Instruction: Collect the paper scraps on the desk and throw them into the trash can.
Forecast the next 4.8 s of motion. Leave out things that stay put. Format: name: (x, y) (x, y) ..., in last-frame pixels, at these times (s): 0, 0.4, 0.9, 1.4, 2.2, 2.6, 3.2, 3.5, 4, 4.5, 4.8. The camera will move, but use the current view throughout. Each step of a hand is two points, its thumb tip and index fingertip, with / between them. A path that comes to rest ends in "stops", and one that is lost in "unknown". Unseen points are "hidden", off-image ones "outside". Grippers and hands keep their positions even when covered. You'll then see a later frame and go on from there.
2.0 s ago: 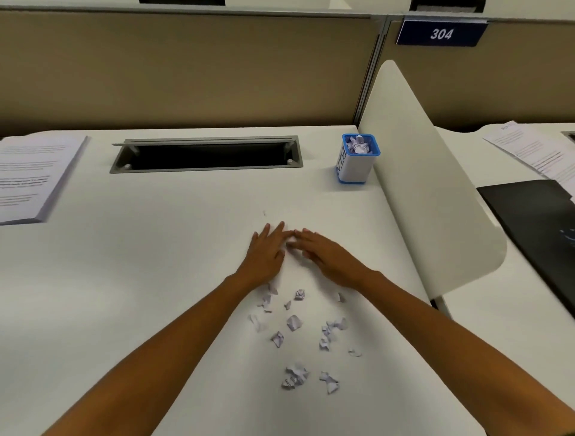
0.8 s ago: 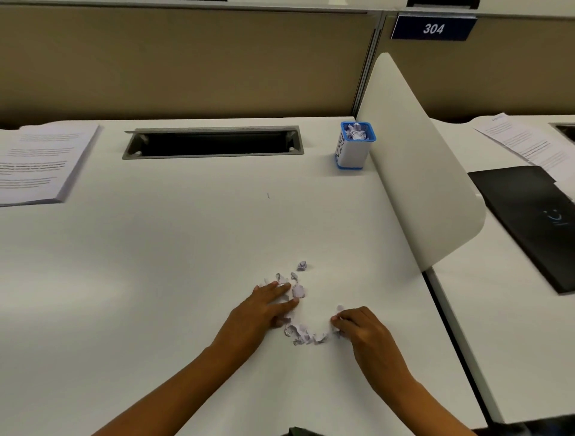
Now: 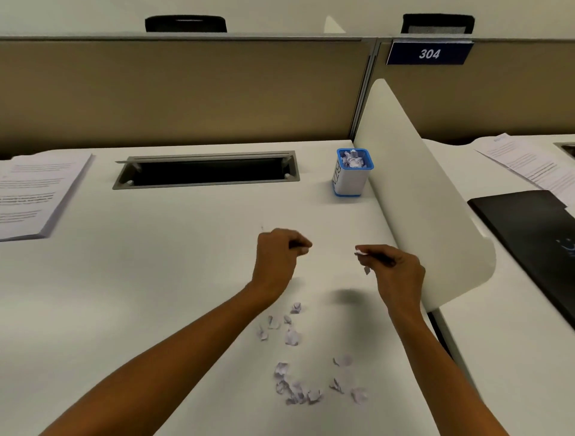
small white paper scrap: (297, 245) (353, 152) hidden hidden hidden hidden hidden hidden hidden hidden hidden
small bunch of white paper scraps: (364, 261) (366, 221) (362, 186) (363, 150) hidden hidden hidden hidden hidden hidden hidden
bunch of crumpled paper scraps: (288, 333) (288, 333) (288, 333) (288, 333) (288, 333) (288, 333) (280, 351) (283, 356) (290, 366) stops
bunch of crumpled paper scraps: (296, 389) (296, 389) (296, 389) (296, 389) (296, 389) (302, 387) (297, 376) (294, 384) (317, 383) (309, 386) (323, 361)
left hand: (305, 248)/(309, 242) (351, 146)/(351, 144) (330, 155)/(331, 153) (296, 210)/(298, 208) (270, 344)/(258, 314) (317, 404)/(295, 350) (289, 367)/(283, 339) (285, 367)/(285, 357) (302, 395)/(300, 361) (284, 372)/(293, 366) (285, 367)/(296, 361)
right hand: (364, 257)/(361, 249) (369, 213)/(367, 203) (363, 178)/(362, 172) (364, 151)/(362, 143) (351, 412)/(372, 358) (321, 392)/(320, 358) (295, 369)/(287, 331) outside/(295, 378) (322, 404)/(321, 397) (334, 399)/(313, 360) outside/(308, 396)

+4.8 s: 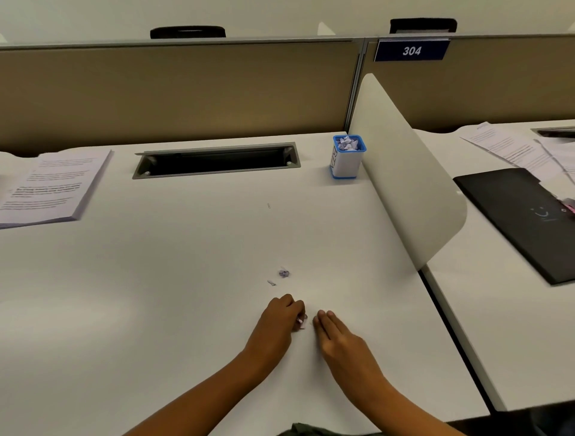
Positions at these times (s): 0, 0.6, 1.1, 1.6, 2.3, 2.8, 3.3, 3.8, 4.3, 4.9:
bunch of crumpled paper scraps: (301, 320) (287, 235) (348, 129) (349, 140) hidden hidden hidden hidden hidden hidden
bunch of crumpled paper scraps: (328, 300) (354, 249) (367, 179) (364, 178) (351, 134) (349, 137) hidden hidden hidden hidden
crumpled paper wad with tiny scraps: (284, 273) (284, 273) (284, 273) (284, 273) (284, 273) (284, 273) (284, 273) hidden hidden (292, 264)
left hand: (296, 315)/(304, 310) (282, 237)/(291, 237) (348, 130)/(346, 130) (341, 119)/(341, 124) (251, 238)/(250, 230) (244, 267)/(237, 249) (228, 288)/(211, 268) stops
right hand: (331, 380)/(316, 338) (356, 251)/(352, 256) (367, 181)/(365, 185) (364, 181)/(362, 183) (348, 131)/(351, 129) (350, 200)/(339, 194) (284, 310)/(296, 269) (255, 241)/(268, 214) (275, 239)/(270, 217) (297, 260)/(292, 260)

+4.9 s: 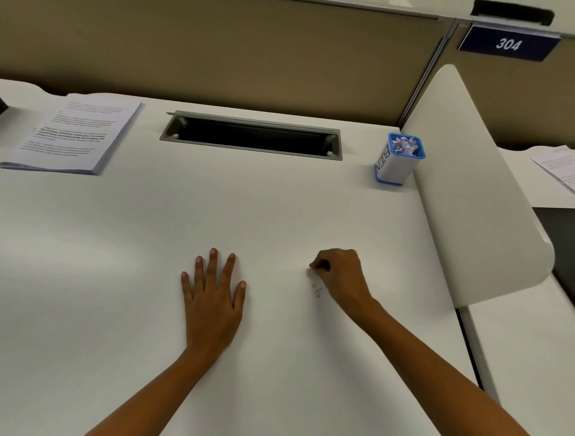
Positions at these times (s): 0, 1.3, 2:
crumpled paper wad with tiny scraps: (317, 274) (341, 253) (405, 143)
right hand: (324, 270)/(318, 270) (335, 251)/(336, 247) (401, 142)/(413, 137)

